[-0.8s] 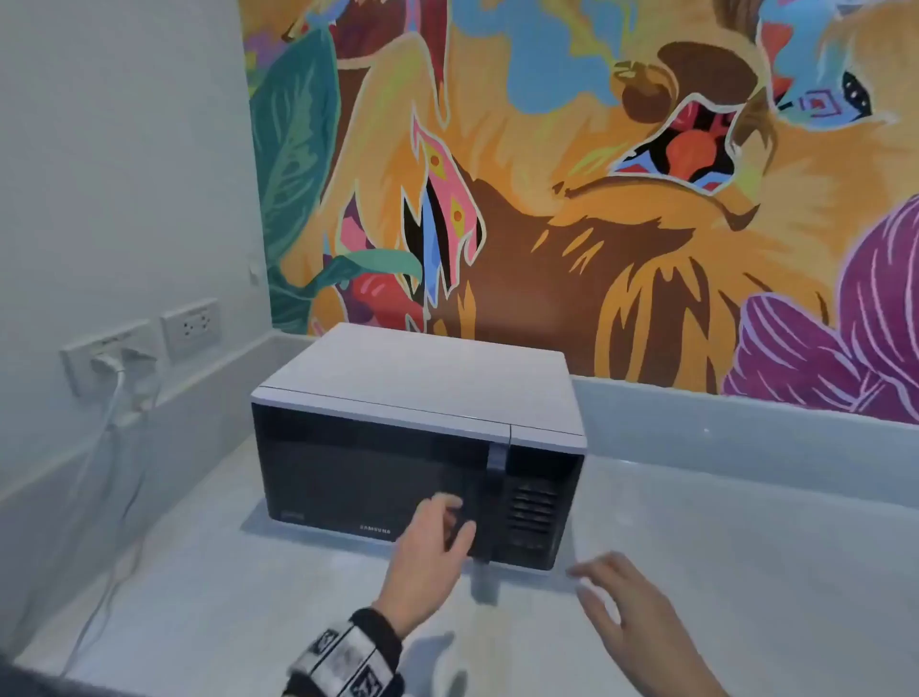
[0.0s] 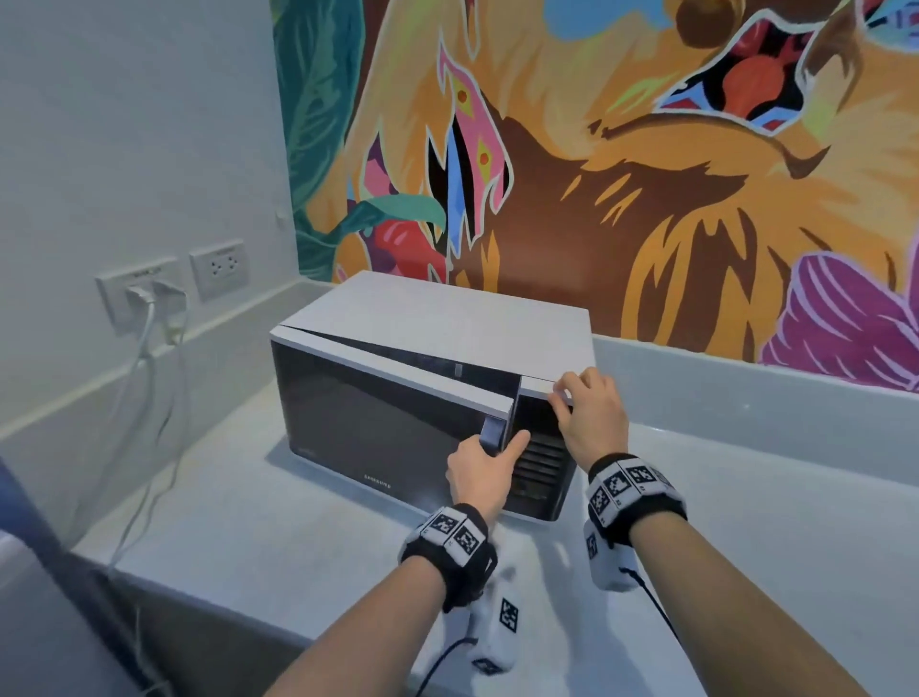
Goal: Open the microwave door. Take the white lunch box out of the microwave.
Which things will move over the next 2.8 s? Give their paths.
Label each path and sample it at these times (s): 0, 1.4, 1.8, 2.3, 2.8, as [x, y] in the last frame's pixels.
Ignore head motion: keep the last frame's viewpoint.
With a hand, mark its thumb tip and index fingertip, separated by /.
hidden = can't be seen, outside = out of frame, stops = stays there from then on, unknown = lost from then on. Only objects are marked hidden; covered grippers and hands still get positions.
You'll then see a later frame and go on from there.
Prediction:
black microwave door: [391, 424] [240, 444] stops
white lunch box: hidden [417, 405] [417, 415] [412, 429] [483, 581]
left hand: [527, 425]/[504, 457] [398, 430]/[398, 413] [391, 408]/[380, 411] [383, 444]/[370, 454] [456, 579]/[432, 594]
right hand: [555, 392]/[560, 394] [430, 416]/[437, 423] [428, 432]/[436, 441] [420, 458]/[423, 465] [527, 631]/[516, 623]

